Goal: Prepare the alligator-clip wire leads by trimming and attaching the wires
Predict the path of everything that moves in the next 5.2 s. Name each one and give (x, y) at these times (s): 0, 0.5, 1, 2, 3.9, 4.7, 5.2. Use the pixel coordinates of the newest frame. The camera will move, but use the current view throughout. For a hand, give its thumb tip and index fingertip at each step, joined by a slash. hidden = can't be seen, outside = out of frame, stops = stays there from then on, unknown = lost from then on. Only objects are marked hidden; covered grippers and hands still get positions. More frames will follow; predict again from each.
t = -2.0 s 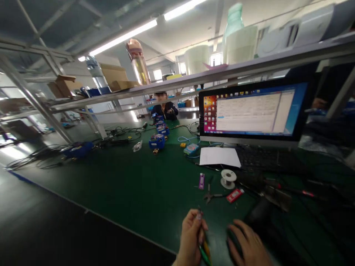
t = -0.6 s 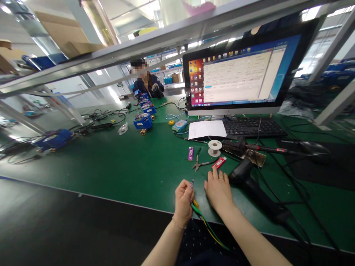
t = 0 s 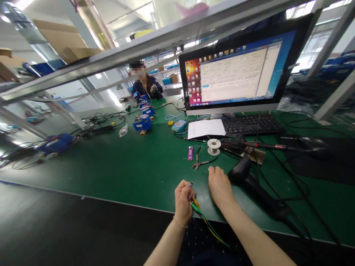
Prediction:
alligator-clip wire leads (green, yellow, black): (195, 206) (195, 206) (194, 206) (196, 208) (183, 183) (183, 172) (174, 170)
red lighter: (213, 175) (206, 189) (207, 193) (205, 194) (220, 169) stops
left hand: (190, 182)/(188, 193) (188, 181)/(186, 192) (187, 181)/(183, 191) (190, 182)/(187, 192) (168, 161)/(169, 168) (168, 155)/(169, 158) unknown
right hand: (215, 175)/(210, 174) (199, 174)/(195, 183) (201, 181)/(197, 191) (198, 180)/(202, 197) unknown

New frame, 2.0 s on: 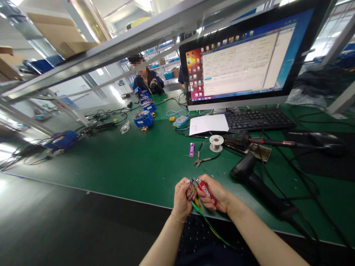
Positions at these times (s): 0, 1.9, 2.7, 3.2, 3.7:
alligator-clip wire leads (green, yellow, black): (196, 205) (183, 181) (184, 169) (175, 167) (166, 166)
red lighter: (206, 191) (223, 166) stops
left hand: (190, 180)/(188, 190) (168, 159)/(169, 165) (169, 152)/(169, 155) unknown

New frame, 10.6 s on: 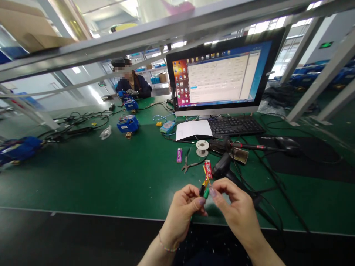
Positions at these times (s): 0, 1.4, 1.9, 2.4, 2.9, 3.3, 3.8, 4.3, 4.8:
alligator-clip wire leads (green, yellow, black): (205, 190) (203, 194) (203, 194) (205, 195) (207, 195) (208, 193) (190, 174) (183, 180) (173, 186)
left hand: (208, 199)/(200, 198) (202, 202)/(201, 204) (201, 200)/(202, 203) (206, 202)/(207, 211) (206, 202)/(209, 214) (208, 203)/(210, 216) (187, 180)/(185, 164) (179, 177)/(179, 178) (169, 176)/(171, 178)
right hand: (211, 189)/(212, 194) (209, 200)/(207, 200) (208, 203)/(206, 201) (204, 203)/(210, 208) (205, 200)/(211, 203) (205, 196)/(213, 202) (192, 177)/(188, 177) (184, 178)/(181, 176) (183, 177)/(182, 180)

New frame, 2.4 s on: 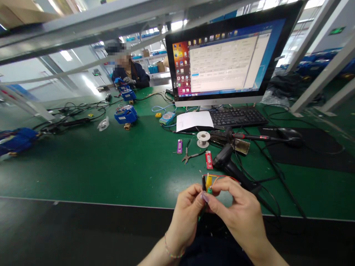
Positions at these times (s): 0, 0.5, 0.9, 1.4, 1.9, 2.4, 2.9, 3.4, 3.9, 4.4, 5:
alligator-clip wire leads (green, yellow, black): (207, 185) (209, 184) (210, 183) (191, 164) (184, 171) (174, 176) (175, 178) (173, 182) (169, 182) (158, 187) (166, 196)
green-handled wire cutters: (187, 156) (187, 156) (187, 156) (187, 156) (187, 156) (187, 156) (187, 156) (187, 156) (177, 161) (171, 166) (183, 191)
left hand: (209, 192)/(209, 199) (209, 191)/(211, 202) (210, 192)/(212, 204) (188, 170)/(186, 154) (180, 168)/(180, 169) (170, 167)/(172, 169) (170, 170)/(169, 171) (166, 170)/(167, 171) (161, 168)/(162, 169) (152, 171)/(154, 171) (163, 180)/(169, 177)
right hand: (207, 192)/(213, 197) (207, 189)/(214, 192) (208, 185)/(215, 191) (194, 167)/(190, 168) (185, 168)/(182, 167) (184, 168)/(183, 170) (175, 167)/(174, 165) (181, 157)/(181, 162) (182, 164)/(180, 164) (184, 175)/(175, 163) (182, 211)/(177, 198)

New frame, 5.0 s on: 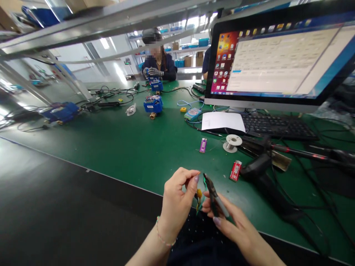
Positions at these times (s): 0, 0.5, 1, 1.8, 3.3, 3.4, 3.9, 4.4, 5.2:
alligator-clip wire leads (green, yellow, black): (199, 194) (215, 206) (215, 202) (193, 184) (217, 205) (217, 206) (214, 205) (212, 207) (212, 201)
green-handled wire cutters: (213, 194) (226, 202) (243, 195) (211, 178) (228, 199) (228, 199) (228, 199) (221, 198) (218, 204)
left hand: (196, 178)/(202, 176) (213, 188)/(219, 186) (215, 187)/(220, 186) (189, 167)/(188, 168) (217, 191)/(222, 193) (217, 191)/(221, 193) (214, 189)/(219, 191) (214, 187)/(214, 197) (203, 180)/(201, 197)
right hand: (213, 216)/(203, 199) (222, 216)/(214, 201) (238, 205)/(229, 200) (220, 194)/(218, 177) (228, 216)/(222, 201) (230, 216)/(223, 203) (232, 218)/(228, 211) (222, 216)/(221, 215) (219, 250)/(214, 228)

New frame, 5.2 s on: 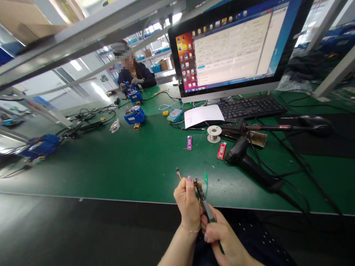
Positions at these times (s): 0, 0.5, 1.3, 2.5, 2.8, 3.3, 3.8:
alligator-clip wire leads (green, yellow, black): (200, 194) (193, 184) (192, 185) (195, 196) (197, 196) (204, 207) (206, 206)
green-handled wire cutters: (201, 195) (220, 177) hidden (206, 162) stops
left hand: (188, 177)/(191, 193) (178, 172)/(185, 185) (179, 175)/(185, 190) (193, 182)/(193, 202) (188, 181)/(188, 199) (196, 183)/(191, 201) (199, 182)/(193, 201)
right hand: (211, 237)/(205, 218) (217, 192)/(212, 190) (194, 177)/(190, 168) (196, 183)/(194, 185) (196, 188)/(194, 180) (201, 189)/(199, 191) (202, 185)/(201, 191)

